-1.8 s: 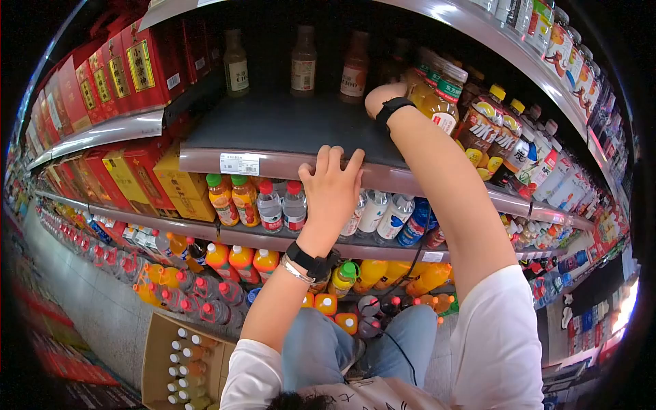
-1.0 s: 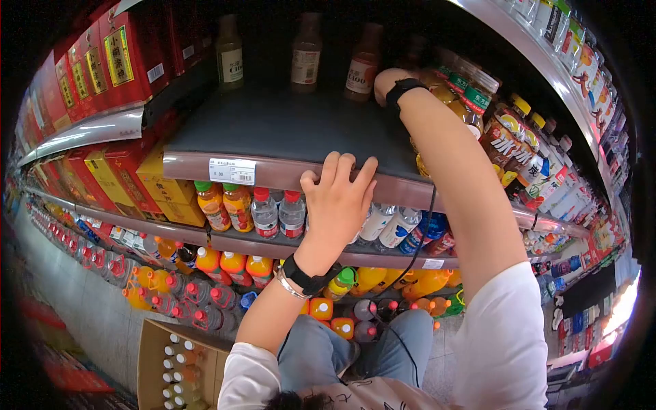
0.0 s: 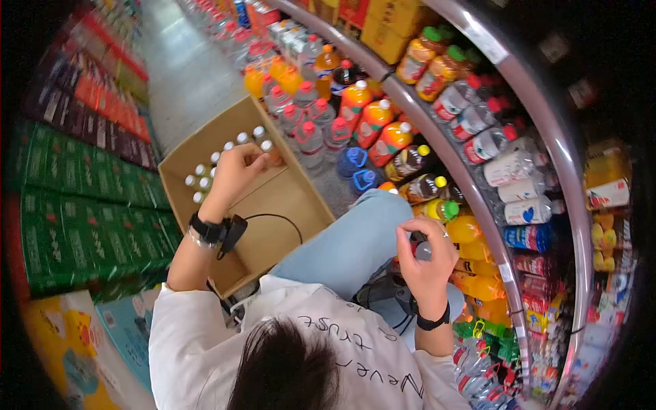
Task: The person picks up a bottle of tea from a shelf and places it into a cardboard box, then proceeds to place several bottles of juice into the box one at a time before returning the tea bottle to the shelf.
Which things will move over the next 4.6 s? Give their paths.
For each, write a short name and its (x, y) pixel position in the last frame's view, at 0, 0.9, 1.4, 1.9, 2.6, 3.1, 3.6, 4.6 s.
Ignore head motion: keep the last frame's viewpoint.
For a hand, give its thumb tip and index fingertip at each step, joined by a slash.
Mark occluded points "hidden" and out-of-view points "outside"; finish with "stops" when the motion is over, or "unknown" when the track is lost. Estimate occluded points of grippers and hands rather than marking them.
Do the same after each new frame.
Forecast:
pale juice bottle with yellow-marked label: hidden (225, 228) (226, 218) (295, 168) (496, 243) (528, 247) (567, 112) outside
left hand: (264, 158)/(262, 159) (222, 227)/(212, 222) (227, 218)/(220, 213) (286, 175)/(296, 143) (541, 213)/(547, 165) (490, 286)/(521, 200) (509, 153)/(531, 82) (433, 53)/(442, 37)
right hand: (399, 233)/(407, 229) (351, 219)/(352, 211) (351, 228)/(351, 220) (347, 218)/(357, 187) (431, 261)/(464, 218) (509, 268)/(516, 234) (522, 125)/(550, 97) outside

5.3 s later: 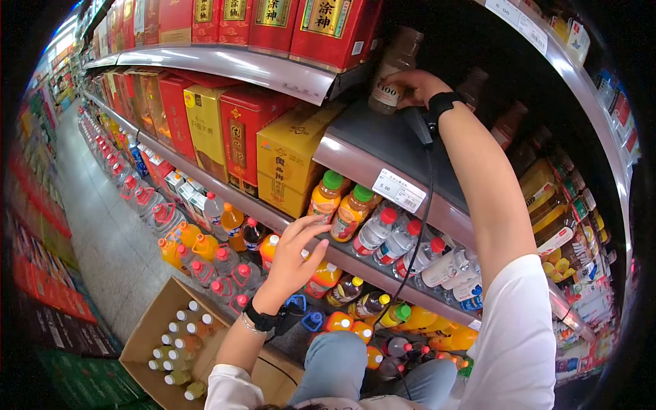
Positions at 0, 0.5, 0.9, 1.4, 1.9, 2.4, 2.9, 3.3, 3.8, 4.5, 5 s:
green juice bottle with lime label: (195, 391) (195, 391) (195, 391) (193, 396) (194, 389) (214, 386) outside (404, 391) (443, 368) (518, 196) (416, 90)
left hand: (325, 243)/(328, 228) (271, 297)/(270, 282) (214, 370)/(205, 363) (196, 391)/(183, 389) (193, 389)/(187, 387) (213, 387)/(202, 381) (319, 390)/(310, 366) (399, 400)/(394, 366) (432, 385)/(438, 349) (443, 285)/(456, 232) (401, 193)/(394, 144)
right hand: (399, 105)/(380, 81) (423, 131)/(415, 118) outside (239, 408)/(237, 404) (255, 392)/(255, 389) (258, 394)/(254, 383) outside/(301, 391) (387, 409)/(367, 377) (404, 395)/(413, 359) (475, 236)/(489, 189) (391, 116)/(410, 99)

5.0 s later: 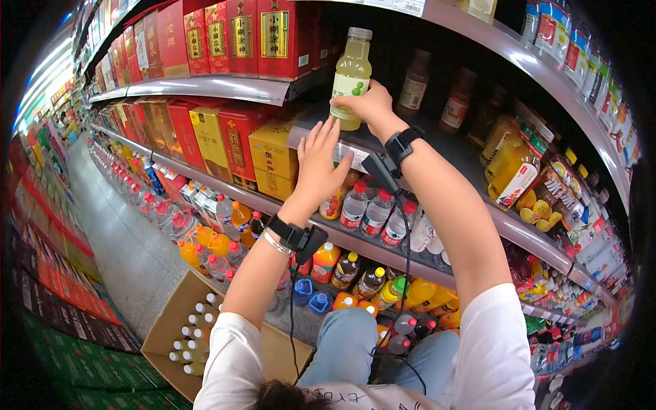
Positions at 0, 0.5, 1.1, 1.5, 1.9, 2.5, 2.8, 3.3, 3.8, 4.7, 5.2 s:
green juice bottle with lime label: (193, 368) (193, 368) (193, 368) (193, 368) (193, 368) (195, 365) (199, 368) (224, 355) (303, 319) (389, 213) (341, 85)
left hand: (349, 156)/(336, 122) (345, 158)/(335, 126) (277, 177)/(267, 149) (223, 317)/(221, 311) (207, 364)/(199, 361) (198, 363)/(185, 360) (199, 365)/(191, 364) (223, 357)/(214, 348) (298, 310)/(292, 275) (373, 269)/(351, 225) (332, 197)/(319, 165)
right hand: (335, 103)/(352, 88) (327, 100)/(347, 88) (323, 99)/(341, 95) (263, 293)/(260, 274) (234, 366)/(232, 360) (235, 355)/(233, 350) (242, 355)/(241, 351) (255, 355)/(251, 343) (301, 345)/(305, 309) (359, 252)/(374, 218) (325, 112)/(340, 94)

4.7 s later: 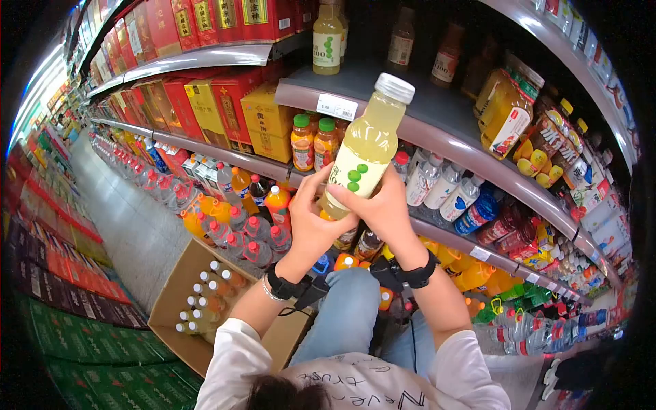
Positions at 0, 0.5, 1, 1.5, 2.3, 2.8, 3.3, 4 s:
green juice bottle with lime label: (366, 149) (317, 39) (323, 41) (320, 44) stops
pale juice bottle with yellow-marked label: (200, 326) (200, 326) (200, 326) (200, 326) (200, 326) (199, 327) (216, 331) (270, 288)
left hand: (356, 210)/(331, 165) (313, 141)/(299, 112) (276, 165)/(273, 149) (253, 197)/(250, 183) (211, 322)/(207, 321) (202, 325)/(190, 319) (217, 330)/(207, 328) (265, 293)/(253, 271)
right hand: (337, 188)/(352, 156) (303, 64)/(318, 47) (307, 60)/(322, 50) (305, 65)/(322, 59) (225, 311)/(222, 305) (244, 313)/(242, 309) (245, 306)/(246, 302) (275, 308)/(268, 274)

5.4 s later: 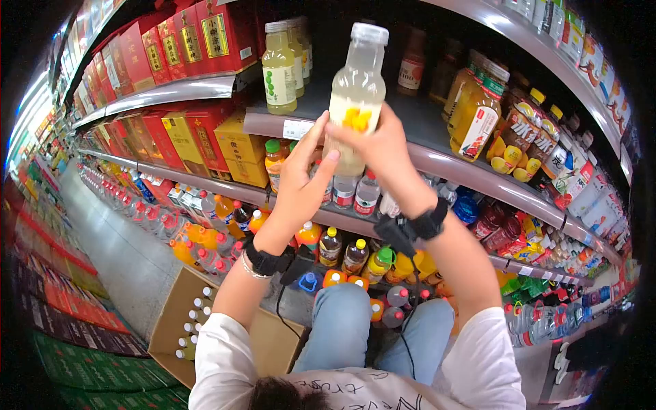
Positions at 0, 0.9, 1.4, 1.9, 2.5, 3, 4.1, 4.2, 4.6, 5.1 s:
pale juice bottle with yellow-marked label: (356, 100) (335, 58) (332, 53) stops
pale juice bottle with yellow-marked label: (202, 340) (202, 340) (202, 340) (202, 340) (202, 340) (202, 340) (213, 342) (214, 337) (280, 291) (347, 218)
left hand: (335, 153)/(322, 116) (318, 142)/(314, 112) (318, 142)/(314, 114) (318, 142)/(314, 112) (243, 265)/(236, 249) (210, 359)/(204, 356) (216, 343)/(206, 339) (219, 339)/(210, 332) (271, 302)/(268, 268) (337, 199)/(338, 156)
right hand: (329, 128)/(347, 104) (322, 73)/(329, 67) (325, 64)/(328, 60) (329, 53)/(333, 54) (305, 195)/(307, 184) (256, 329)/(254, 320) (278, 323)/(278, 315) (276, 327)/(275, 315) (298, 319)/(298, 276) (329, 265)/(332, 224)

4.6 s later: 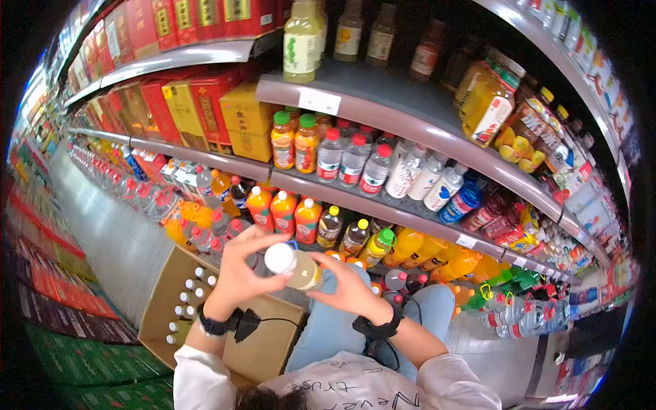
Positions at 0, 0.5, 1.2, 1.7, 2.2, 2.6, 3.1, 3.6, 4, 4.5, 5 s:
pale juice bottle with yellow-marked label: (294, 266) (383, 185) (373, 35) (355, 40) (350, 35) (351, 35) (345, 38) stops
orange-pink juice bottle with white cap: (200, 311) (200, 311) (200, 311) (200, 311) (200, 311) (200, 311) (200, 311) (200, 311) (200, 311) (206, 317) (230, 311)
left hand: (287, 278)/(285, 240) (374, 163)/(373, 122) (346, 107)/(344, 77) (340, 103)/(337, 82) (338, 105)/(335, 82) (337, 106)/(336, 81) (306, 166)/(307, 140) (221, 317)/(219, 320) (197, 313)/(185, 306) (205, 322)/(198, 316) (227, 312)/(217, 306)
right hand: (309, 298)/(311, 252) (359, 235)/(359, 193) (355, 43)/(366, 41) (340, 54)/(350, 43) (337, 49)/(340, 44) (345, 56)/(341, 45) (328, 80)/(329, 74) (237, 300)/(239, 293) (242, 310)/(239, 299) (250, 308)/(248, 298) (263, 320)/(255, 297)

